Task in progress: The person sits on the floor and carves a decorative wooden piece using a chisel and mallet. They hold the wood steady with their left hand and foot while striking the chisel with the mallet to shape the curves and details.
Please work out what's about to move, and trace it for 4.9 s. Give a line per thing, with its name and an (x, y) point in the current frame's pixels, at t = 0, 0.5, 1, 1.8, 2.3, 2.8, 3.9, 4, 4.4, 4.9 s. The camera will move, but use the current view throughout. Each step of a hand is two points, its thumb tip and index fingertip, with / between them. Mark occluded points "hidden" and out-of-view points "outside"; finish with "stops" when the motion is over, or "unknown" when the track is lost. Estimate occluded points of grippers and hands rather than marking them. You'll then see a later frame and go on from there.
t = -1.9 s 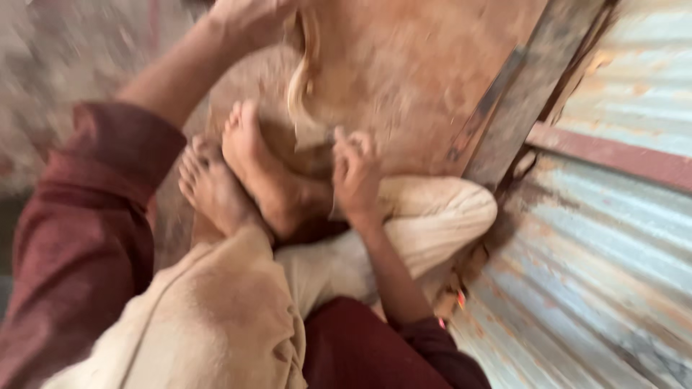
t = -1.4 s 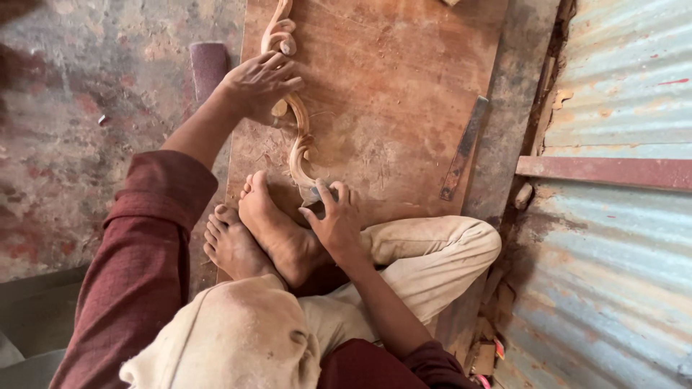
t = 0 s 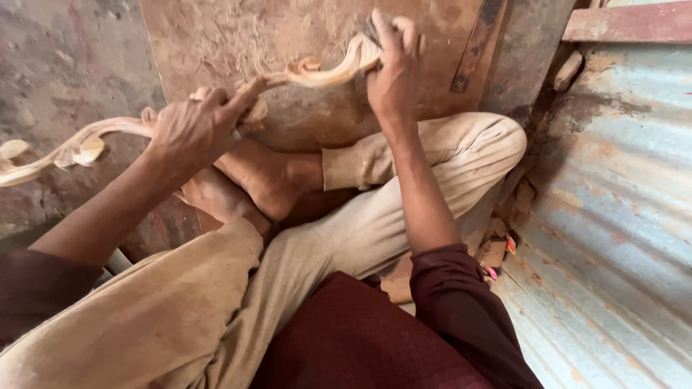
carved wooden scroll piece: (184, 117) (190, 132) (196, 143) (199, 149) (193, 139) (198, 145) stops
small grey sandpaper piece: (374, 32) (355, 73) (318, 93) (341, 78) (303, 76) (345, 67) (318, 92) (340, 77) (291, 76) (317, 66)
left hand: (246, 124)/(261, 79) (236, 131)/(258, 85) (246, 134)/(260, 88) (247, 132)/(259, 85) (248, 132)/(258, 83) (247, 134)/(256, 83) (251, 133)/(256, 83) (258, 137)/(256, 86) (250, 131)/(254, 86) (257, 133)/(255, 86)
right hand: (383, 63)/(385, 21) (367, 91)/(359, 64) (353, 105)/(341, 74) (350, 97)/(346, 63) (338, 101)/(331, 69) (343, 95)/(324, 60) (312, 100)/(307, 72) (318, 91)/(321, 64) (310, 91)/(304, 72) (308, 85)/(299, 68)

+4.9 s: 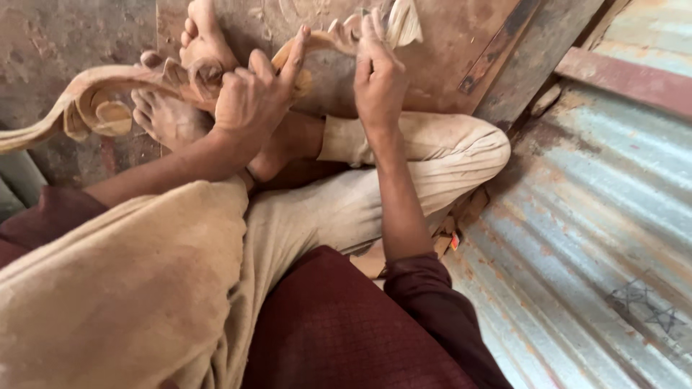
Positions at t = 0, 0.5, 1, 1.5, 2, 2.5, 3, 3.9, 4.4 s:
carved wooden scroll piece: (205, 78) (204, 84) (206, 83) (205, 77) (206, 82) (205, 89) (206, 98) (203, 84) (201, 85)
small grey sandpaper piece: (367, 32) (362, 35) (347, 37) (338, 33) (391, 55) (361, 47) (359, 64) (362, 41) (337, 73)
left hand: (277, 82)/(300, 30) (283, 85)/(298, 30) (294, 91)/(300, 32) (286, 90)/(302, 34) (288, 92)/(300, 35) (270, 85)/(302, 42) (269, 83)/(299, 37) (281, 93)/(300, 40) (273, 91)/(299, 40)
right hand: (351, 49)/(346, 26) (357, 48)/(355, 28) (353, 49)/(342, 36) (345, 68)/(337, 57) (391, 64)/(389, 33) (354, 40)/(360, 42) (345, 30)/(353, 32) (345, 40)/(355, 47) (330, 62)/(338, 32)

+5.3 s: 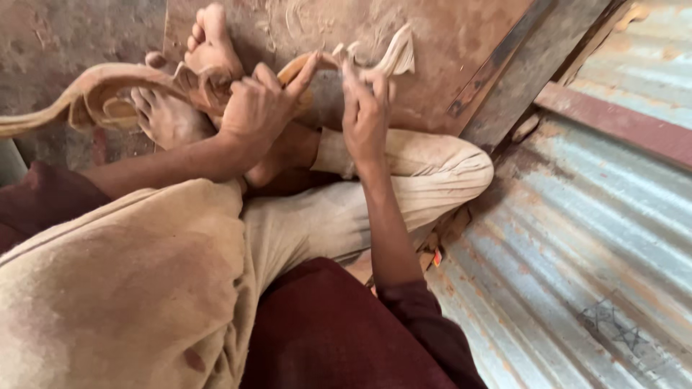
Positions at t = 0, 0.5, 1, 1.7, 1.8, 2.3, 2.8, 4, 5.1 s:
small grey sandpaper piece: (356, 73) (359, 56) (358, 59) (354, 70) (342, 41) (360, 74) (371, 64) (401, 64) (384, 76)
left hand: (272, 85)/(313, 48) (270, 94)/(314, 53) (273, 89)/(316, 51) (272, 88)/(313, 51) (273, 89)/(315, 52) (286, 91)/(315, 50) (282, 90)/(319, 53) (284, 96)/(319, 54) (290, 94)/(320, 50)
right hand: (343, 68)/(344, 47) (354, 66)/(352, 63) (354, 52)/(359, 46) (338, 44)/(350, 47) (340, 48)/(351, 53) (342, 45)/(355, 48) (351, 53)/(358, 52) (375, 62)/(384, 50) (397, 75)/(382, 61)

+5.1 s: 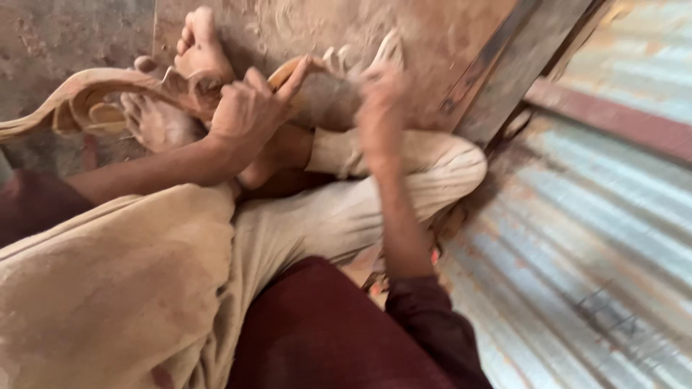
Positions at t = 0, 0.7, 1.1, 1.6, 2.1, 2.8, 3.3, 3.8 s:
carved wooden scroll piece: (201, 92) (203, 98) (201, 93) (203, 98) (198, 99) (202, 123) (246, 102) (265, 94)
small grey sandpaper piece: (368, 78) (392, 56) (363, 79) (347, 89) (348, 79) (363, 82) (332, 72) (292, 104)
left hand: (276, 102)/(301, 57) (276, 96)/(305, 53) (261, 95)/(303, 56) (272, 103)/(298, 55) (264, 127)/(270, 63) (235, 120)/(191, 109) (253, 104)/(249, 65) (263, 71)/(259, 68)
right hand: (380, 76)/(364, 63) (401, 51)/(391, 38) (380, 85)/(362, 62) (359, 94)/(359, 67) (350, 91)/(351, 60) (353, 74)/(363, 48) (337, 78)/(341, 56) (317, 100)/(305, 75)

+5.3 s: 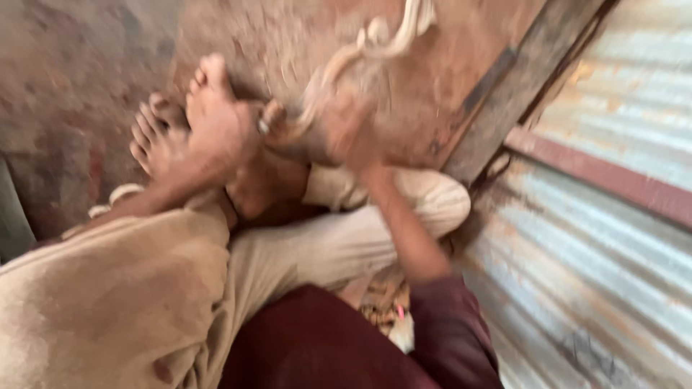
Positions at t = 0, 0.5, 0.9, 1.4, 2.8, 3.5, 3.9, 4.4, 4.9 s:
small grey sandpaper piece: (322, 99) (329, 70) (305, 113) (333, 86) (348, 116) (322, 128) (293, 141) (290, 153) (290, 152)
left hand: (269, 109)/(230, 77) (264, 122)/(253, 113) (269, 108)/(237, 80) (273, 116)/(252, 102) (280, 111)/(263, 115) (275, 131)/(264, 117) (273, 131)/(261, 118) (258, 138)/(257, 119) (264, 135)/(258, 113)
right hand: (348, 93)/(339, 76) (339, 101)/(331, 88) (328, 114)/(317, 101) (352, 97)/(345, 80) (342, 129)/(342, 117) (310, 114)/(318, 124) (300, 126)/(308, 133) (294, 124)/(300, 133) (292, 127)/(299, 135)

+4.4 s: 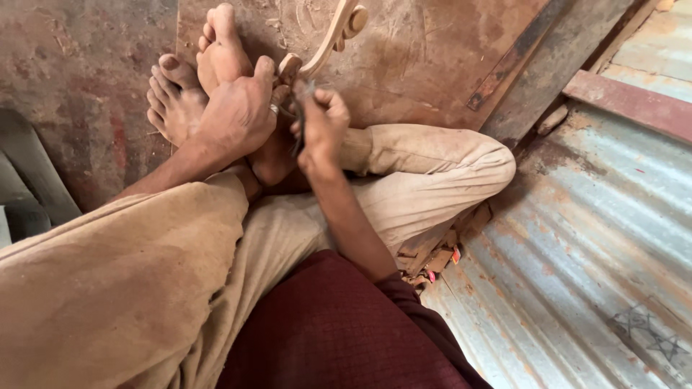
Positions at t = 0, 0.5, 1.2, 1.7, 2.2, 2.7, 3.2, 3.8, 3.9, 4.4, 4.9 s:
carved wooden scroll piece: (281, 82) (281, 73) (282, 77) (280, 77) (285, 79) (281, 80) (280, 77) (285, 78) (286, 79) (277, 86) (264, 77)
small grey sandpaper piece: (302, 108) (302, 108) (304, 112) (311, 107) (312, 113) (312, 110) (305, 110) (313, 106) (321, 97) (372, 80) (341, 94)
left hand: (264, 92)/(262, 69) (270, 88)/(263, 62) (272, 85)/(262, 66) (264, 89)/(259, 50) (265, 92)/(262, 69) (275, 84)/(262, 67) (267, 85)/(260, 65) (268, 92)/(262, 74) (274, 86)/(265, 70) (272, 84)/(264, 69) (285, 54)/(275, 63)
right hand: (306, 74)/(313, 84) (303, 77)/(311, 88) (305, 68)/(311, 82) (308, 77)/(317, 89) (310, 73)/(320, 88) (308, 72)/(321, 85) (299, 77)/(311, 91) (325, 66)/(335, 80) (320, 62)/(334, 74) (363, 54)/(370, 68) (347, 63)/(348, 67)

